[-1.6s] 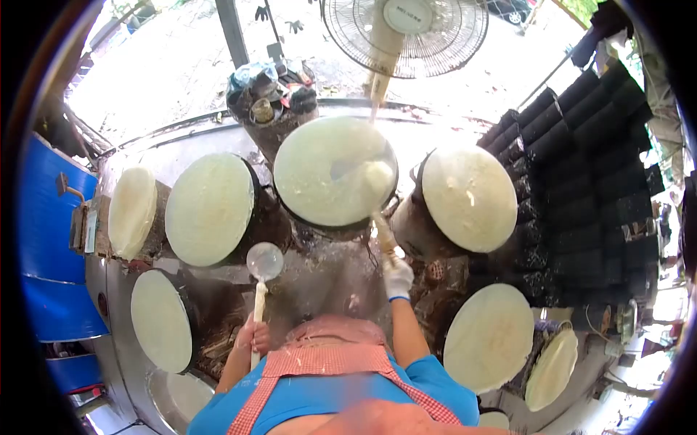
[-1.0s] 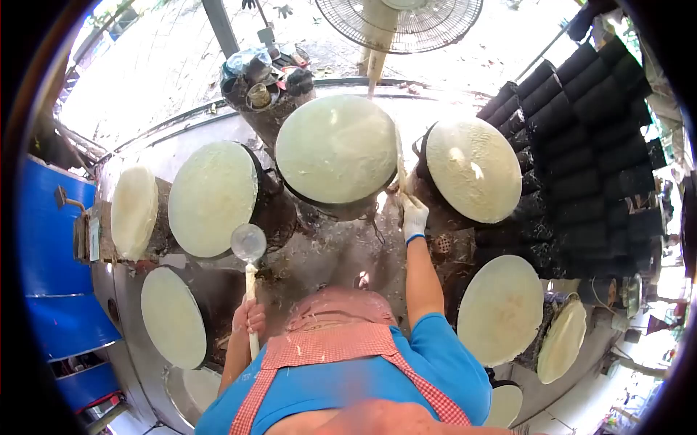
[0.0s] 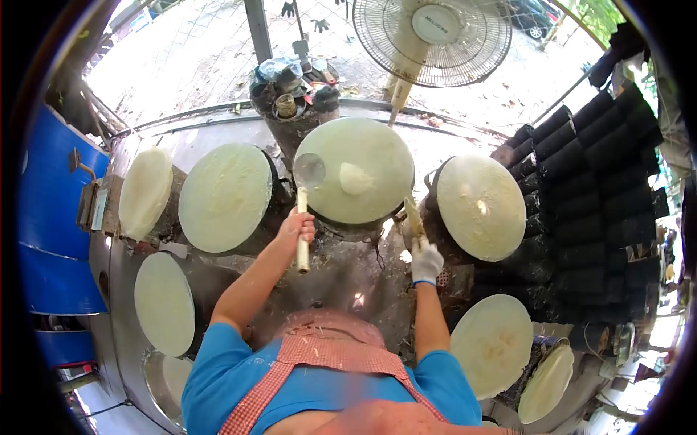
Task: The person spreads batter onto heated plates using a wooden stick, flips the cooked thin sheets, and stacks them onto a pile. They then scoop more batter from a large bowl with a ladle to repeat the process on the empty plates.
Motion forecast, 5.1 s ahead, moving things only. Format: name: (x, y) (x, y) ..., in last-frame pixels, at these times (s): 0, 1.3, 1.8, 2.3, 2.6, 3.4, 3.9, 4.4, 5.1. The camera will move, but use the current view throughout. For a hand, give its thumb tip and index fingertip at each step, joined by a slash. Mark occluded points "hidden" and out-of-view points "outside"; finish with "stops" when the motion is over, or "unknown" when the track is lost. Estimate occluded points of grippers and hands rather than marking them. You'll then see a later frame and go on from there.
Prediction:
metal ladle with pale handle: (303, 201) (310, 296) (346, 337) (363, 380) (350, 385) (366, 366) (407, 393) (399, 395) outside
flat wooden spreading stick: (412, 214) (436, 254) (462, 430) (427, 413) (425, 382) (623, 316) outside (562, 426) (275, 379)
thin round cooked sheet: (491, 345) (491, 345) (491, 345) (491, 345) (491, 345) (562, 326) (544, 379) (542, 380) hidden
left hand: (312, 217)/(303, 211) (300, 300)/(307, 304) (335, 337)/(324, 338) (350, 381)/(359, 387) (338, 386)/(343, 391) (353, 372)/(356, 372) (392, 397)/(403, 400) (385, 403)/(395, 401) outside
right hand: (416, 239)/(421, 240) (429, 293)/(427, 292) outside outside (444, 410)/(457, 405) (593, 361)/(591, 361) (535, 422)/(534, 421) (539, 423)/(536, 423) (327, 401)/(331, 391)

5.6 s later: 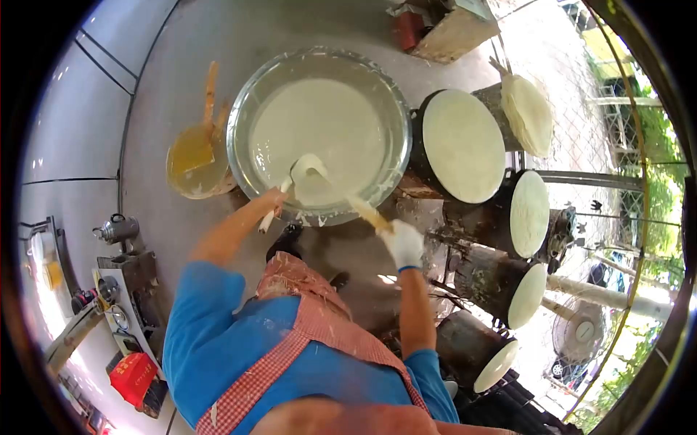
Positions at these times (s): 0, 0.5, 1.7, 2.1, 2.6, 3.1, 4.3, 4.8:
metal ladle with pale handle: (286, 186) (317, 124) (461, 350) (450, 419) (448, 424) (464, 376) (462, 361) (463, 353)
flat wooden spreading stick: (354, 202) (409, 211) (426, 372) outside (411, 429) (424, 424) (428, 423) (437, 427)
left hand: (295, 193)/(296, 189) (313, 163)/(316, 136) (460, 347)/(460, 349) (444, 417)/(446, 416) (446, 412)/(451, 421) (461, 366)/(464, 372) (454, 359)/(462, 358) (452, 355)/(462, 349)
right hand: (379, 229)/(390, 232) (415, 253)/(429, 243) (397, 401)/(393, 397) outside (400, 422)/(397, 421) (419, 418)/(416, 416) (411, 430)/(409, 427) (418, 434)/(417, 432)

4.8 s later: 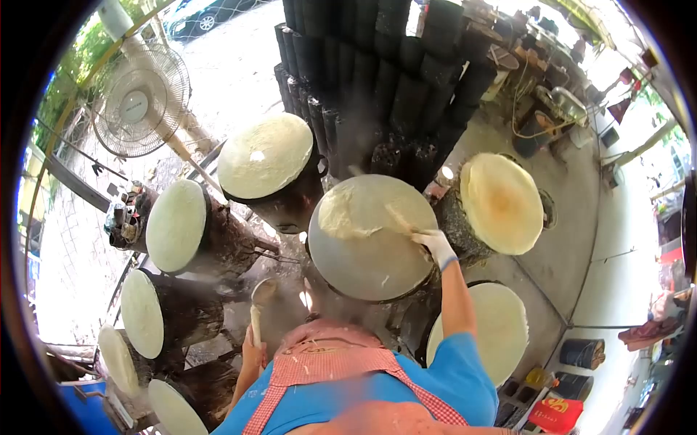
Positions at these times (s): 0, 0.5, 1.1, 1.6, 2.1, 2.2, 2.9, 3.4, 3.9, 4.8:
metal ladle with pale handle: (256, 316) (250, 327) (239, 330) (219, 323) (188, 339) (193, 339) (234, 330) (258, 334) (236, 319) (294, 263)
flat wooden spreading stick: (387, 208) (354, 218) (359, 266) (313, 299) (339, 315) (367, 310) (385, 304) (426, 237) (401, 288) (408, 293)
left hand: (266, 344)/(255, 323) (256, 348)/(246, 328) (245, 355)/(236, 334) (217, 348)/(216, 325) (185, 356)/(189, 360) (192, 358)/(193, 359) (223, 341)/(219, 352) (246, 341)/(246, 353) (230, 333)/(223, 342) (300, 275)/(295, 268)
right hand: (416, 238)/(415, 241) (399, 237)/(399, 237) (414, 281)/(416, 281) (316, 333)/(324, 328) (337, 344)/(344, 345) (351, 339)/(357, 338) (381, 340)/(385, 340) (425, 276)/(429, 274) (391, 317)/(390, 315) (404, 327)/(411, 326)

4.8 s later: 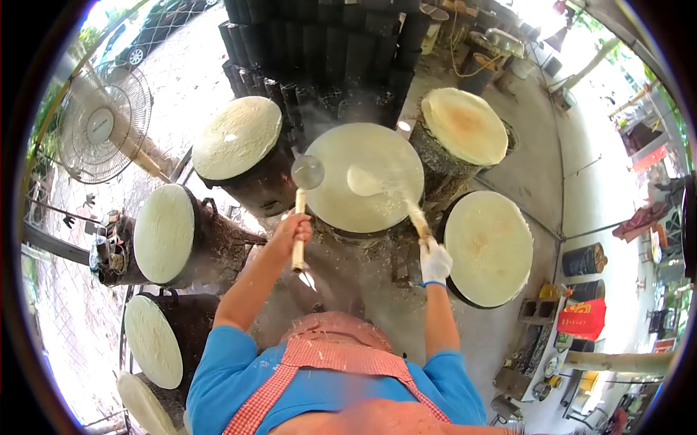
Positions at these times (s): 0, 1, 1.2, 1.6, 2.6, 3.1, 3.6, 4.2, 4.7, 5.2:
metal ladle with pale handle: (300, 207) (315, 281) (353, 320) (385, 332) (318, 317) (343, 302) (345, 301) (320, 334) outside outside
flat wooden spreading stick: (412, 209) (410, 251) (512, 322) (464, 344) (598, 206) (508, 49) (538, 129) (484, 131) (311, 376) outside
thin round cooked sheet: (488, 248) (488, 248) (488, 248) (488, 248) (556, 209) (535, 138) (470, 117) (469, 128) stops
left hand: (309, 216)/(301, 212) (309, 293)/(306, 311) (345, 326)/(336, 340) (377, 337)/(370, 351) (313, 327)/(310, 341) (340, 314)/(339, 331) (340, 314)/(345, 331) (323, 344)/(326, 357) outside outside
right hand: (420, 242)/(425, 240) (424, 310)/(430, 305) (497, 352)/(498, 353) (474, 383)/(482, 379) (599, 226)/(601, 229) (555, 96)/(557, 96) (510, 143)/(508, 143) (486, 175)/(490, 174) (352, 343)/(348, 337) outside

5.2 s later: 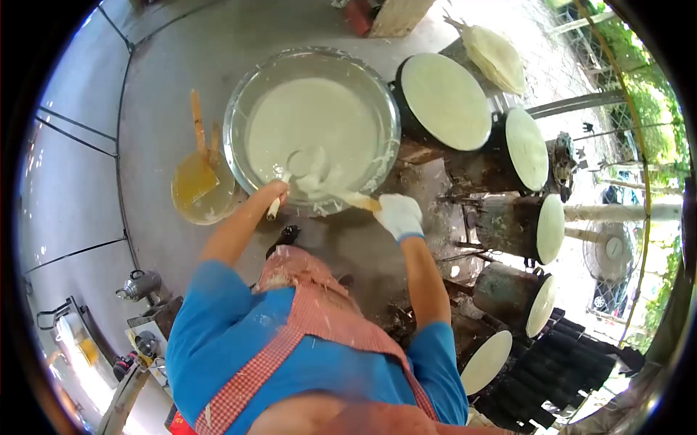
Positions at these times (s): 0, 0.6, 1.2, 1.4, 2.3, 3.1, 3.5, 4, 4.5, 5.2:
metal ladle with pale handle: (285, 185) (297, 97) (312, 103) (451, 175) (408, 420) (440, 386) (455, 379) (442, 364) (434, 360) (431, 346)
flat wooden spreading stick: (348, 197) (390, 176) (373, 185) (449, 225) outside outside (392, 432) (403, 431) outside (398, 422)
left hand: (291, 185)/(288, 188) (293, 92)/(302, 110) (306, 103)/(301, 106) (423, 186)/(423, 187) (402, 415)/(408, 418) (437, 375)/(444, 385) (449, 372)/(457, 376) (435, 360)/(443, 357) (424, 361)/(431, 354) (419, 351)/(429, 341)
right hand: (380, 208)/(386, 208) (398, 234)/(411, 226) (385, 245)/(386, 243) (420, 292)/(415, 287) (353, 431)/(354, 434) (378, 434)/(374, 433) (379, 423)/(378, 422) (375, 434)/(374, 431) outside outside/(372, 433)

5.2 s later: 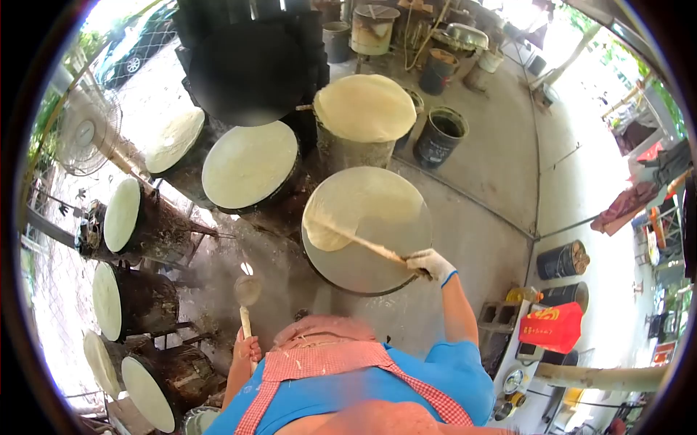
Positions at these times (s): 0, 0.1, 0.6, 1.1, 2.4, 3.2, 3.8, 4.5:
metal ladle with pale handle: (245, 321) (243, 324) (238, 333) (220, 323) (236, 343) (257, 338) (236, 328) (286, 264)
flat wooden spreading stick: (365, 243) (369, 183) (347, 209) (387, 305) (356, 298) (430, 228) (375, 277) (401, 289)
left hand: (255, 337)/(245, 324) (253, 339)/(241, 326) (248, 349)/(239, 336) (222, 339)/(221, 326) (230, 358)/(223, 365) (249, 350)/(248, 362) (231, 338)/(224, 346) (292, 277)/(287, 269)
right hand: (409, 261)/(404, 258) (402, 229)/(399, 225) (398, 234)/(395, 231) (387, 366)/(389, 362) (357, 321)/(364, 320) (425, 265)/(426, 262) (380, 311)/(382, 308) (401, 323)/(407, 320)

